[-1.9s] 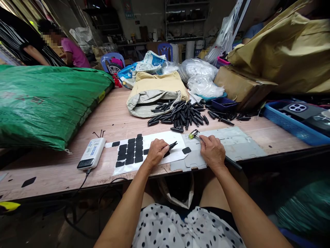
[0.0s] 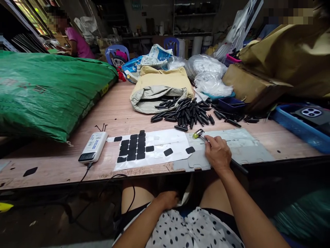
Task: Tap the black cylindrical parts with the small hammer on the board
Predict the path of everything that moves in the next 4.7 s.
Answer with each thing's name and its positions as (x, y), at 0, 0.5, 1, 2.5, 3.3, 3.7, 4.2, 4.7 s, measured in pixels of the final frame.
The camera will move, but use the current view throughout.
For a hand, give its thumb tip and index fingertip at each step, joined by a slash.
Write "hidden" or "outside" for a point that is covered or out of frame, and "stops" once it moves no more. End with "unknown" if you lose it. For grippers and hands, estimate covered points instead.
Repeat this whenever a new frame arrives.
small hammer with yellow tip: (218, 150) (218, 150) (218, 150) (242, 149) stops
right hand: (207, 142)/(205, 137) (207, 142)/(205, 137) (208, 142)/(205, 137) (231, 137)/(231, 132) (228, 130)/(226, 126) (200, 144)/(199, 145) (197, 147)/(195, 148) (241, 143)/(215, 143)

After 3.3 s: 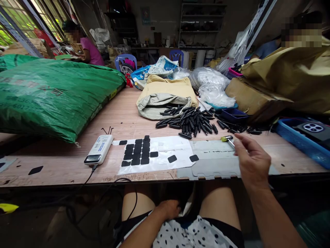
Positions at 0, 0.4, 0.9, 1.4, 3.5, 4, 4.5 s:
right hand: (232, 141)/(230, 136) (204, 152)/(203, 154) (201, 155)/(199, 157) (245, 154)/(219, 152) unknown

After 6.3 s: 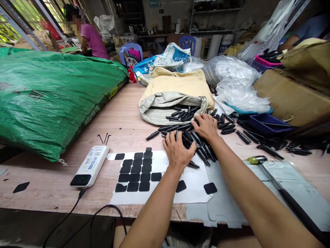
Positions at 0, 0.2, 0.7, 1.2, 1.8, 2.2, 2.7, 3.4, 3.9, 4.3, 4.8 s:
pile of black cylindrical parts: (194, 136) (194, 137) (195, 139) (196, 140) (201, 143) (201, 143) (199, 142) (195, 139) (198, 140) stops
right hand: (194, 121)/(194, 118) (197, 124)/(197, 123) (201, 124)/(200, 121) (199, 128)/(200, 126) (198, 130)/(202, 127) (199, 128)/(204, 126) (208, 119)/(211, 120) (178, 115)/(180, 113) (202, 120)/(212, 106) (210, 123)/(211, 118) (215, 122)/(211, 117)

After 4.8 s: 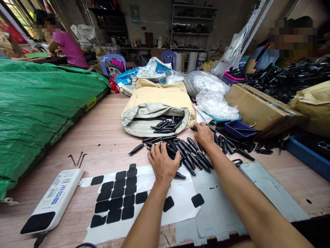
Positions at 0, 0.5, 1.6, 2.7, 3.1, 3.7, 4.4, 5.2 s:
pile of black cylindrical parts: (186, 152) (186, 151) (187, 152) (186, 152) (187, 153) (185, 154) (176, 154) (173, 158)
beige woven sack: (158, 106) (157, 107) (158, 107) (161, 104) (164, 108) stops
left hand: (175, 152)/(166, 144) (175, 153)/(166, 146) (174, 152)/(166, 144) (175, 153)/(166, 145) (175, 153)/(167, 146) (176, 152)/(168, 148) (157, 146)/(150, 140) (155, 144)/(148, 139)
right hand: (197, 131)/(194, 127) (187, 120)/(183, 114) (209, 129)/(206, 127) (196, 129)/(199, 126) (200, 127)/(201, 123) (188, 139)/(183, 135) (168, 139)/(166, 135) (154, 140)/(154, 133)

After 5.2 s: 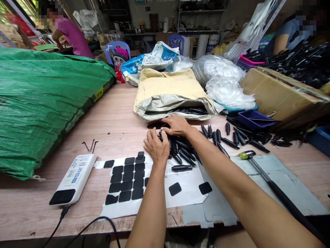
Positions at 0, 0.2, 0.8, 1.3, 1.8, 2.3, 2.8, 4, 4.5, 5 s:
pile of black cylindrical parts: (180, 147) (179, 148) (180, 148) (182, 149) (185, 148) (185, 146) (186, 147) (189, 149) stops
left hand: (162, 132)/(155, 128) (160, 132)/(152, 128) (157, 130)/(150, 125) (164, 117)/(166, 128) (170, 120)/(168, 133) (180, 116)/(180, 126) (177, 117)/(179, 126) (175, 134)/(176, 131) (175, 135)/(175, 133) (173, 134)/(175, 132)
right hand: (161, 129)/(161, 122) (154, 128)/(157, 121) (157, 131)/(160, 126) (167, 137)/(165, 129) (178, 129)/(177, 128) (185, 130)/(180, 124) (191, 130)/(183, 126) (193, 125)/(190, 117) (222, 120)/(219, 112) (198, 124)/(197, 120)

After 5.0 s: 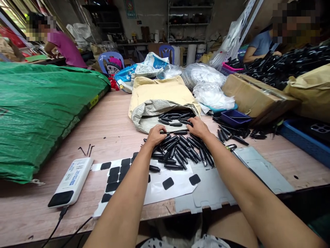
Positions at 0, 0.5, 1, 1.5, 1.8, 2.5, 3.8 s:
left hand: (165, 135)/(167, 132) (168, 134)/(167, 135) (172, 137)/(168, 138) (171, 136)/(168, 137) (170, 136)/(167, 137) (171, 136)/(168, 136) (156, 133)/(156, 132)
right hand: (188, 125)/(187, 121) (215, 128)/(217, 128) (202, 126)/(204, 126) (222, 135)/(219, 133) (228, 134)/(224, 129) (241, 128)/(238, 126) (242, 161)/(241, 159)

